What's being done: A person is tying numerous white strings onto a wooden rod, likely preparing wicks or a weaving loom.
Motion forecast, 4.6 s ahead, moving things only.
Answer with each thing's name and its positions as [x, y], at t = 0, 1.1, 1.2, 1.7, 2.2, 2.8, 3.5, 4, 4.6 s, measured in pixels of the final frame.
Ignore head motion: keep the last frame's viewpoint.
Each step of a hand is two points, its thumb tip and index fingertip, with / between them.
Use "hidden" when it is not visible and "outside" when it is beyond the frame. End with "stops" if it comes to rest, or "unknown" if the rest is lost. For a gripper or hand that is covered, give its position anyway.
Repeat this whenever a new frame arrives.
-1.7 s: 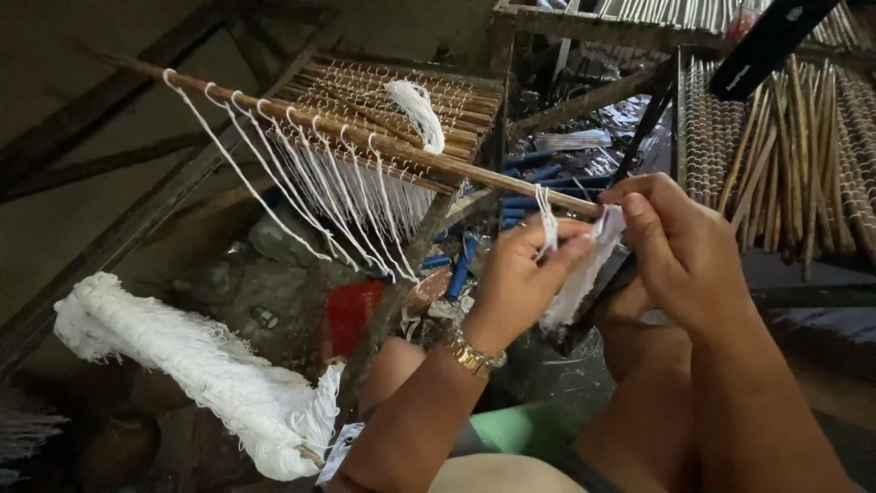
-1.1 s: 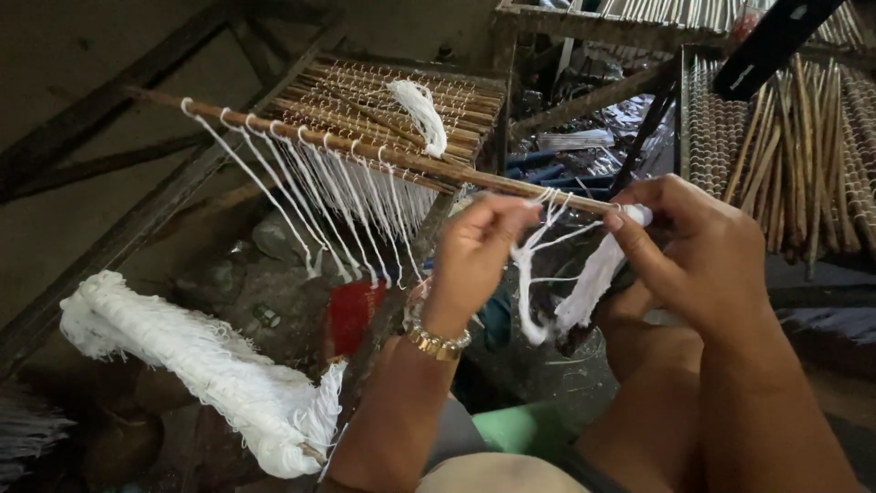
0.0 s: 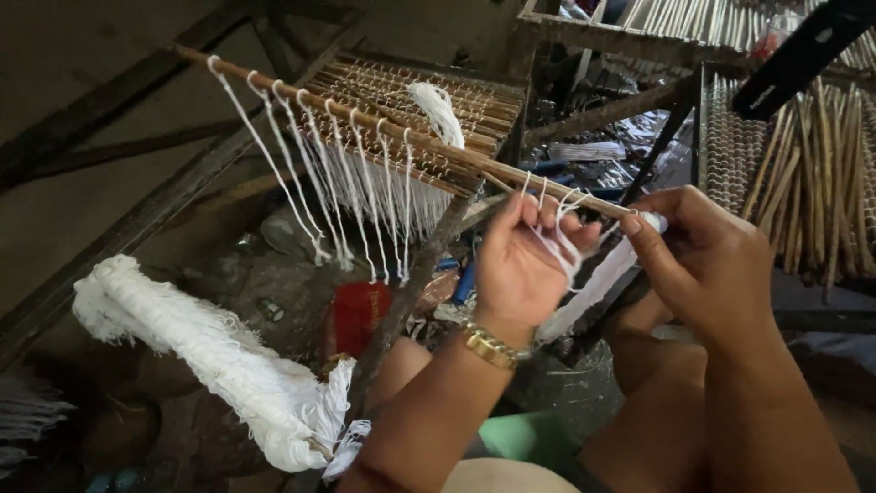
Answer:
wooden rod hung with many white strings: [408, 136] [412, 136] [414, 132] [419, 129] [413, 124] [433, 141] [428, 179] [399, 179] [404, 162]
small bundle of white strings: [602, 281] [605, 282] [606, 280] [610, 282] [611, 282] [610, 258] [622, 268] [600, 297] [595, 285]
left hand: [520, 196]/[533, 222] [582, 229]/[537, 200] [579, 229]/[548, 193] [532, 208]/[529, 199] [507, 186]/[524, 206] [452, 174]/[464, 170] [602, 260]/[598, 248] [585, 251]/[581, 256] [574, 242]/[572, 226]
right hand: [630, 219]/[637, 220] [633, 222]/[640, 217] [635, 221]/[648, 217] [641, 221]/[651, 217] [641, 217]/[651, 215] [647, 210]/[664, 205] [663, 220]/[638, 221] [629, 241]/[624, 233] [615, 241]/[601, 221]

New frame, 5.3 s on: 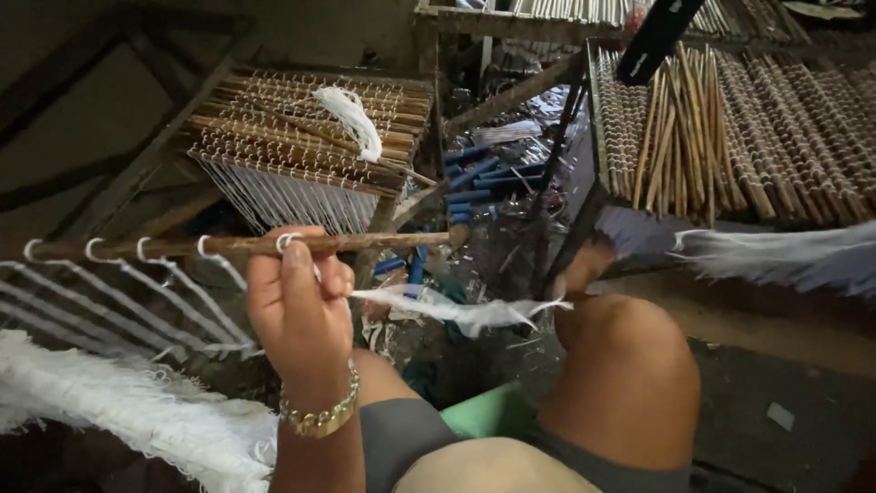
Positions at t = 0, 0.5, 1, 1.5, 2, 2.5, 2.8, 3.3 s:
wooden rod hung with many white strings: [205, 246] [196, 266] [165, 217] [198, 219] [177, 216] [150, 85] [205, 104] [263, 178]
small bundle of white strings: [780, 253] [695, 366] [618, 390] [618, 390] [618, 390] hidden hidden hidden
left hand: [296, 248]/[320, 234] [355, 272]/[373, 265] [461, 263]/[475, 247] [470, 264]/[472, 257] [396, 257]/[419, 266] [428, 348]/[438, 369] [438, 347]/[440, 351] [456, 347]/[461, 349]
right hand: [753, 248]/[754, 214] [593, 366]/[573, 357] [510, 281]/[489, 263] [505, 256]/[509, 246] [504, 249]/[453, 224] [380, 76]/[347, 59] [359, 97]/[342, 82] [373, 205]/[353, 197]

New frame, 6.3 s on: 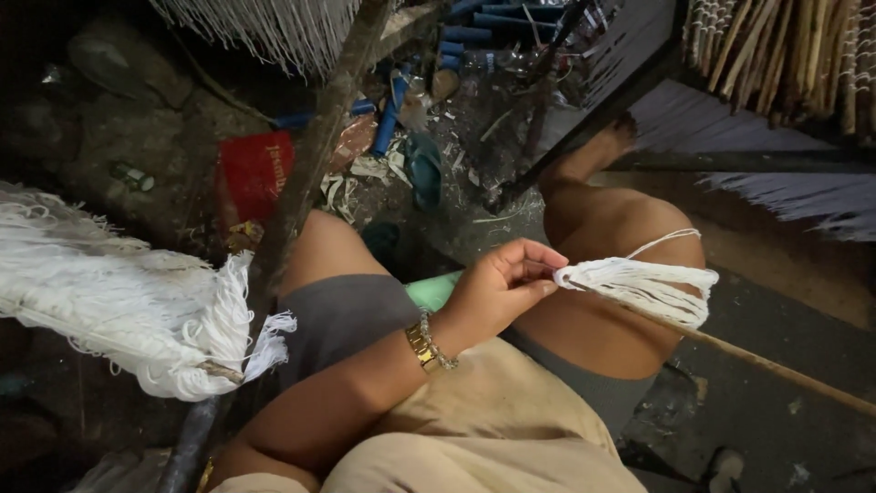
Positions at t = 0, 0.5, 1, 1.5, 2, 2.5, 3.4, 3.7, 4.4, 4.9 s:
small bundle of white strings: [637, 285] [642, 284] [592, 214] [564, 159] [529, 159] [524, 174] [524, 164] [530, 155] [529, 157] [521, 153]
thin pointed wooden rod: hidden hidden [533, 149] [528, 84] [512, 69] [480, 83] [470, 56] [446, 67] [455, 64] [457, 67]
left hand: [555, 286]/[564, 257] [555, 275]/[560, 243] [626, 174]/[609, 137] [411, 59]/[446, 48] [460, 86]/[475, 84] [520, 134]/[517, 114] [462, 91]/[480, 89] [507, 110]/[516, 113] [456, 104]/[480, 100] [479, 103]/[482, 101]

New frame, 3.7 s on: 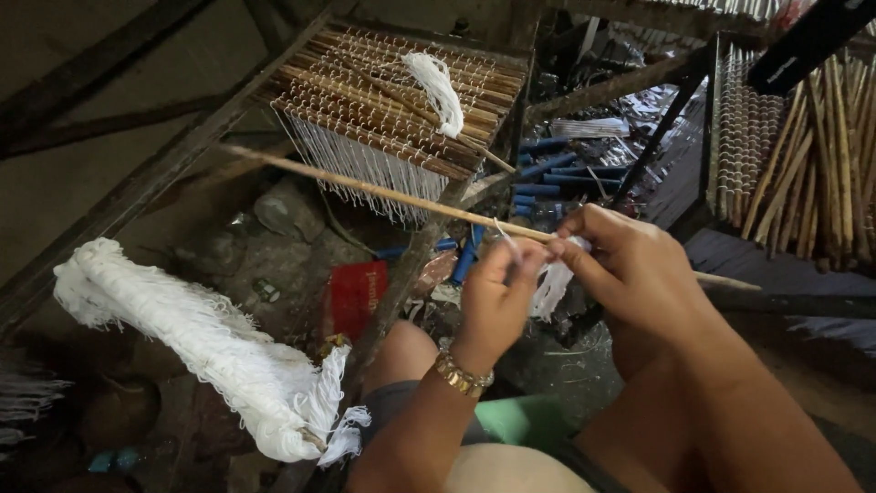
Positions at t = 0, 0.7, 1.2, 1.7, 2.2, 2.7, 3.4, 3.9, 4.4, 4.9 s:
small bundle of white strings: [554, 281] [554, 282] [547, 279] [562, 289] [568, 282] [558, 281] [631, 271] [673, 259] [646, 297] [662, 282]
thin pointed wooden rod: [493, 223] [499, 222] [500, 223] [518, 226] [523, 230] [509, 215] [581, 201] [612, 163] [632, 217] [554, 199]
left hand: [535, 250]/[543, 252] [499, 245]/[517, 243] [517, 245]/[522, 244] [511, 246]/[526, 249] [468, 236]/[477, 228] [471, 219]/[478, 243] [432, 194]/[438, 186] [504, 291]/[503, 296] [607, 234]/[617, 232] [658, 279]/[644, 257]
right hand: [559, 251]/[562, 239] [563, 248]/[569, 242] [577, 243]/[569, 236] [574, 250]/[574, 233] [601, 248]/[573, 219] [571, 236]/[565, 231] [662, 216]/[663, 216] [727, 196]/[729, 196] [713, 248]/[699, 241] [716, 241]/[698, 241]

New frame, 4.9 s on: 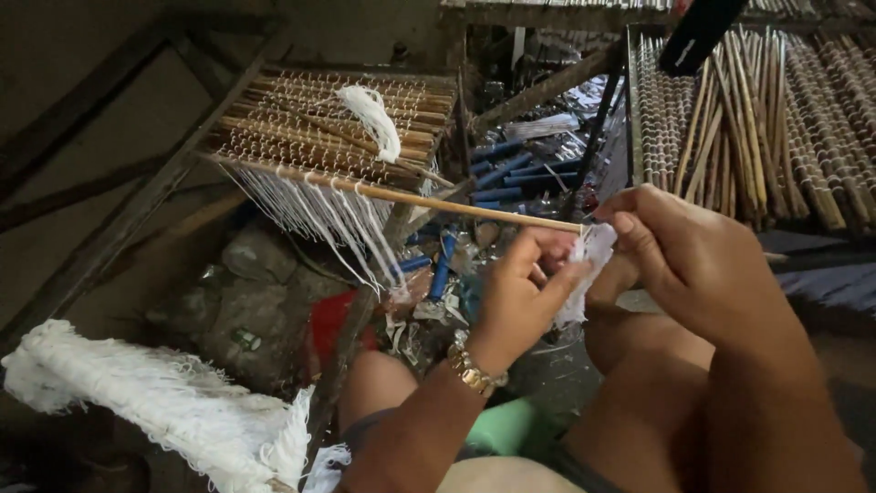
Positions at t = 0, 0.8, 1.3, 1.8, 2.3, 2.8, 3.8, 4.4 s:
small bundle of white strings: [586, 270] [551, 269] [552, 281] [542, 283] [530, 285] [515, 268] [465, 221] [444, 235]
thin pointed wooden rod: [472, 210] [455, 206] [451, 197] [458, 202] [435, 214] [367, 221] [279, 185] [253, 204]
left hand: [584, 267]/[570, 249] [541, 240]/[553, 240] [541, 245]/[548, 235] [549, 251]/[550, 241] [519, 227]/[536, 206] [489, 213]/[511, 210] [417, 161]/[441, 155] [398, 180]/[420, 173]
right hand: [617, 225]/[609, 227] [551, 247]/[572, 221] [577, 218]/[580, 218] [577, 209]/[592, 223] [561, 234]/[560, 212] [557, 242]/[560, 223] [491, 261]/[476, 282] [524, 251]/[525, 261]

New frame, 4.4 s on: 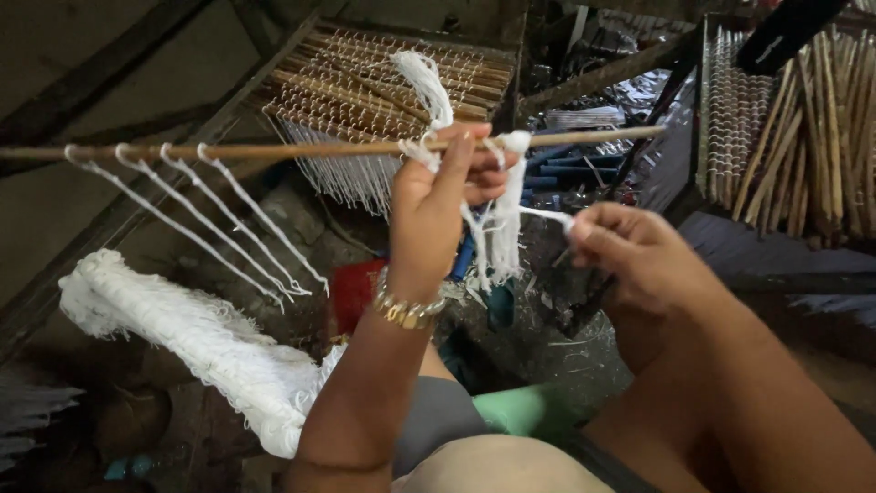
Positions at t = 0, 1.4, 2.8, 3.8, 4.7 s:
small bundle of white strings: [508, 205] [505, 251] [510, 253] [509, 255] [524, 263]
thin pointed wooden rod: [322, 149] [347, 215] [378, 208] [366, 216] [350, 259]
left hand: [469, 142]/[492, 138] [446, 200]/[469, 193] [449, 200]/[473, 194] [453, 207]/[475, 200] [474, 235]/[492, 218]
right hand: [576, 235]/[576, 245] [670, 165]/[658, 175] [670, 192]/[667, 175] [665, 190]/[659, 178] [662, 192]/[660, 171]

